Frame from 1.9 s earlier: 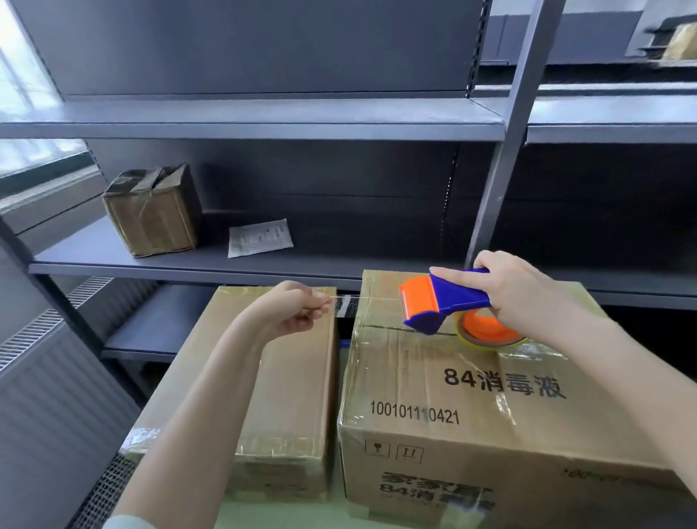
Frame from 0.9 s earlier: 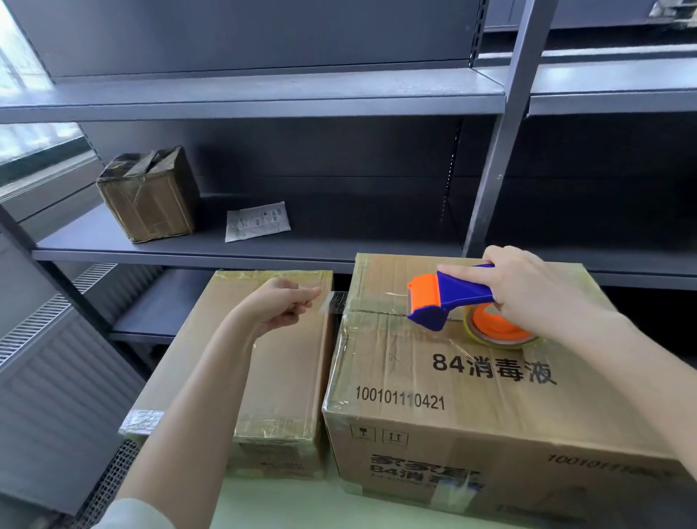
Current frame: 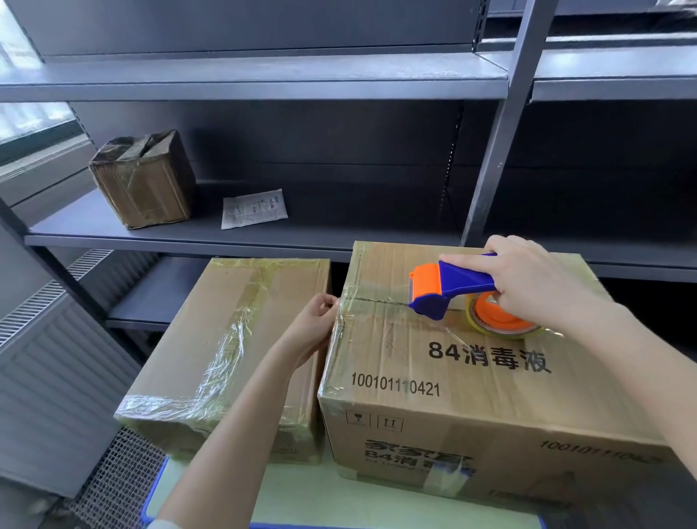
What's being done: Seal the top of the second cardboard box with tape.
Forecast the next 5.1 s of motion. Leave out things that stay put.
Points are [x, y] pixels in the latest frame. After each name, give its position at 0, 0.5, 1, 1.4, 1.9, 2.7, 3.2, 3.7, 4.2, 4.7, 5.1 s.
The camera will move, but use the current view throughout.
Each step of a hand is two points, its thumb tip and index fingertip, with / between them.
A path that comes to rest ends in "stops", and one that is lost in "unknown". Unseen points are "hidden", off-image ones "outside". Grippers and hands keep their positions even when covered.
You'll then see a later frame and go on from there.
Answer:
orange and blue tape dispenser: [464, 290] [465, 292] [464, 292] [468, 292] [578, 293] [557, 295] [555, 298] [640, 305] [636, 306] [649, 315] outside
large printed cardboard box: [490, 376] [490, 376] [490, 376] [490, 376] [494, 377] [480, 373] [472, 371] [476, 373] [483, 366] stops
left hand: [344, 302]/[345, 306] [373, 299]/[366, 284] [446, 350]/[392, 282] [446, 351]/[389, 280] [447, 353]/[388, 280] [498, 354]/[453, 283] [488, 355]/[443, 283] [506, 354]/[443, 279] [600, 369]/[526, 291] [625, 379]/[549, 296] [625, 373]/[548, 291]
right hand: [472, 285]/[440, 237] [468, 287]/[439, 237] [465, 287]/[434, 238] [463, 290]/[433, 237] [574, 277]/[529, 239] [545, 274]/[505, 240] [546, 279]/[505, 243] [638, 291]/[585, 251] [634, 288]/[586, 248] [649, 298]/[603, 256] outside/[671, 267]

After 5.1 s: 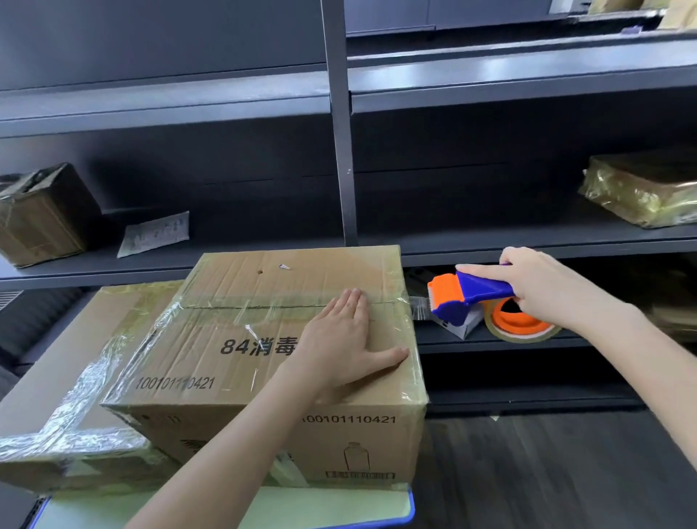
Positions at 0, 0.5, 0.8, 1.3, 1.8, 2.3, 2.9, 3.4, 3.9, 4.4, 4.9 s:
orange and blue tape dispenser: [485, 297] [477, 297] [478, 306] [478, 313] [461, 309] [460, 299] [387, 262] [299, 278] stops
large printed cardboard box: [281, 362] [281, 362] [281, 362] [281, 362] [281, 362] [281, 362] [277, 367] [289, 365] [293, 372] [314, 374] [324, 369]
left hand: [405, 348]/[364, 282] [419, 340]/[400, 280] [419, 342]/[403, 282] [419, 342]/[402, 283] [423, 341]/[408, 281] [429, 344]/[410, 330] [301, 306]/[307, 294] [215, 314]/[220, 287] [200, 324]/[205, 295] [222, 352]/[226, 339] [229, 343]/[247, 315]
right hand: [503, 282]/[455, 249] [490, 291]/[451, 253] [491, 301]/[449, 263] [488, 309]/[450, 266] [454, 285]/[414, 270] [463, 312]/[444, 258] [384, 278]/[404, 218] [299, 312]/[304, 262] [214, 426]/[231, 335] [301, 435]/[289, 339] [180, 457]/[249, 348]

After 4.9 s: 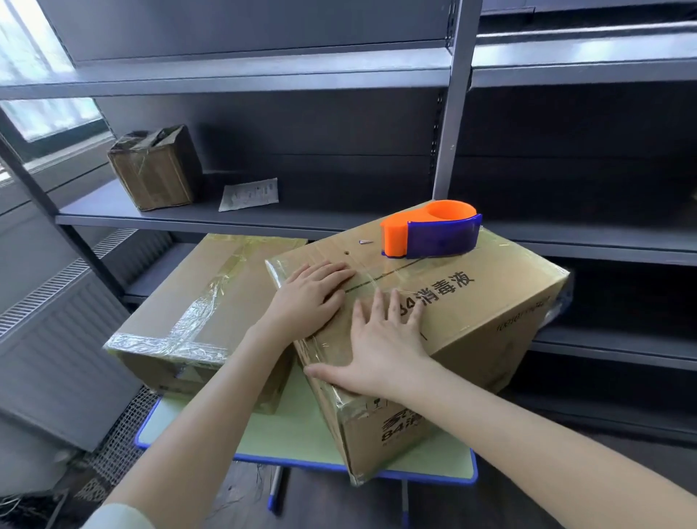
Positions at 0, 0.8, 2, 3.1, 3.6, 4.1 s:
orange and blue tape dispenser: [431, 231] [431, 231] [376, 203] [320, 292] [409, 308] [436, 325]
large printed cardboard box: [414, 327] [393, 326] [398, 316] stops
left hand: [341, 286]/[356, 266] [389, 365]/[367, 283] [346, 217]/[348, 223] [287, 272]/[279, 302] [228, 288]/[228, 310] [267, 301]/[257, 325]
right hand: [309, 367]/[358, 293] [452, 367]/[418, 294] [395, 221]/[379, 184] [366, 268]/[308, 234] [443, 270]/[379, 233] [456, 294]/[400, 255]

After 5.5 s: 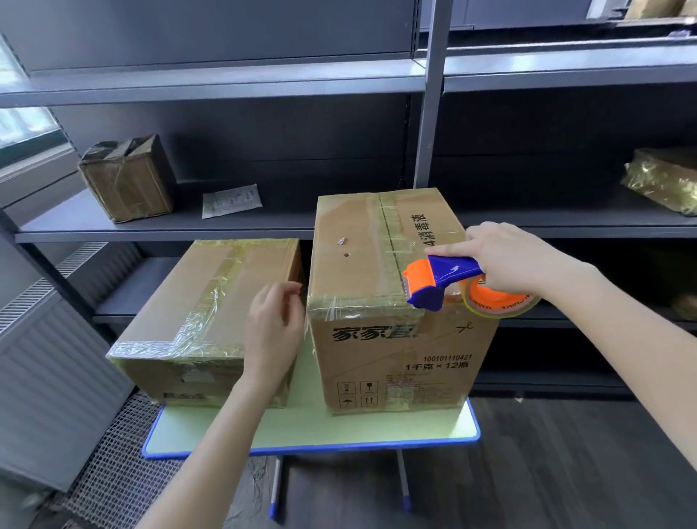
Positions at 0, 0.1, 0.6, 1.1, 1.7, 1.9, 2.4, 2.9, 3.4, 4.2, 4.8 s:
orange and blue tape dispenser: [462, 281] [461, 282] [435, 281] [436, 282] [519, 268] [529, 276] [529, 280] [550, 294] [515, 295] [462, 217] [388, 242]
large printed cardboard box: [394, 300] [394, 300] [379, 296] [382, 296] [380, 294] stops
left hand: [292, 297]/[299, 290] [346, 306]/[339, 287] [340, 316]/[350, 292] [399, 310]/[386, 288] [389, 309]/[380, 287] [402, 316]/[386, 284] [460, 311]/[456, 286] [455, 314]/[439, 286] [473, 307]/[461, 290] [485, 309]/[469, 299] [332, 292]/[328, 279]
right hand: [460, 269]/[421, 231] [462, 268]/[420, 232] [444, 261]/[402, 230] [443, 247]/[396, 236] [529, 245]/[479, 229] [538, 255]/[491, 235] [536, 257]/[497, 233] [563, 264]/[514, 254] [514, 269]/[470, 265] [462, 232]/[470, 182] [389, 264]/[394, 219]

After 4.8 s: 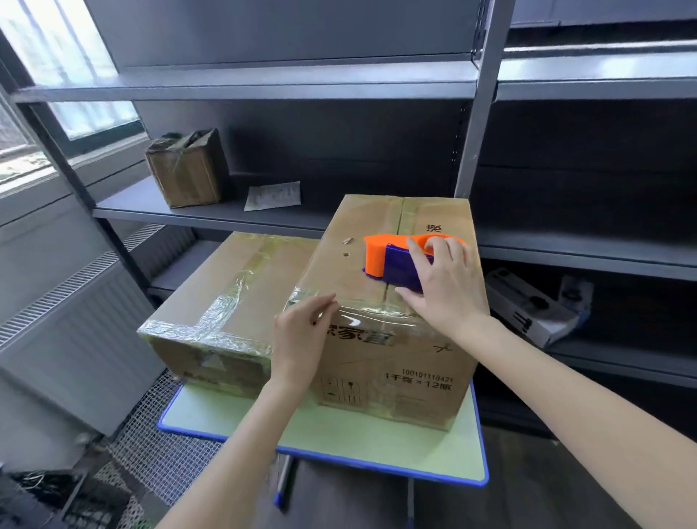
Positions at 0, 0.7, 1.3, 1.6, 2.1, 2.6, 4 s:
left hand: [336, 306]/[335, 292] [291, 309]/[289, 326] [297, 303]/[300, 321] [294, 306]/[275, 328] [314, 309]/[304, 279] [328, 312]/[325, 283] [478, 335]/[476, 306]
right hand: [400, 285]/[413, 237] [294, 312]/[284, 278] [302, 301]/[291, 287] [305, 308]/[291, 286] [318, 309]/[307, 273] [346, 312]/[336, 271] [503, 320]/[485, 290]

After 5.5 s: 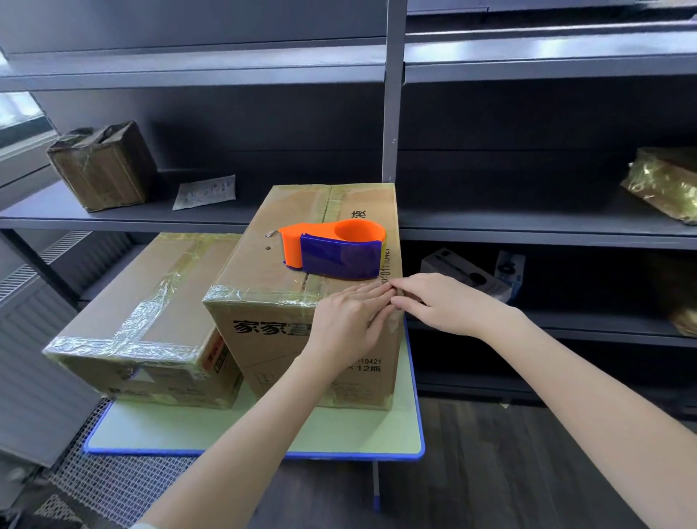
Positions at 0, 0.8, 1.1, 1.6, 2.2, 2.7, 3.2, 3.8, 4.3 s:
large printed cardboard box: [316, 292] [316, 292] [321, 296] [323, 300] [346, 311] [349, 312] [336, 329] [342, 318] [349, 315]
left hand: [392, 310]/[394, 289] [324, 298]/[322, 273] [298, 302]/[285, 279] [256, 288]/[256, 267] [249, 308]/[264, 311] [275, 344]/[299, 305] [271, 304]/[268, 285] [275, 325]/[273, 312] [248, 323]/[230, 292]
right hand: [388, 297]/[382, 288] [362, 308]/[363, 270] [353, 308]/[346, 284] [286, 310]/[276, 273] [292, 346]/[317, 310] [305, 372]/[308, 311] [331, 375]/[331, 312] [401, 311]/[379, 273] [297, 352]/[299, 295]

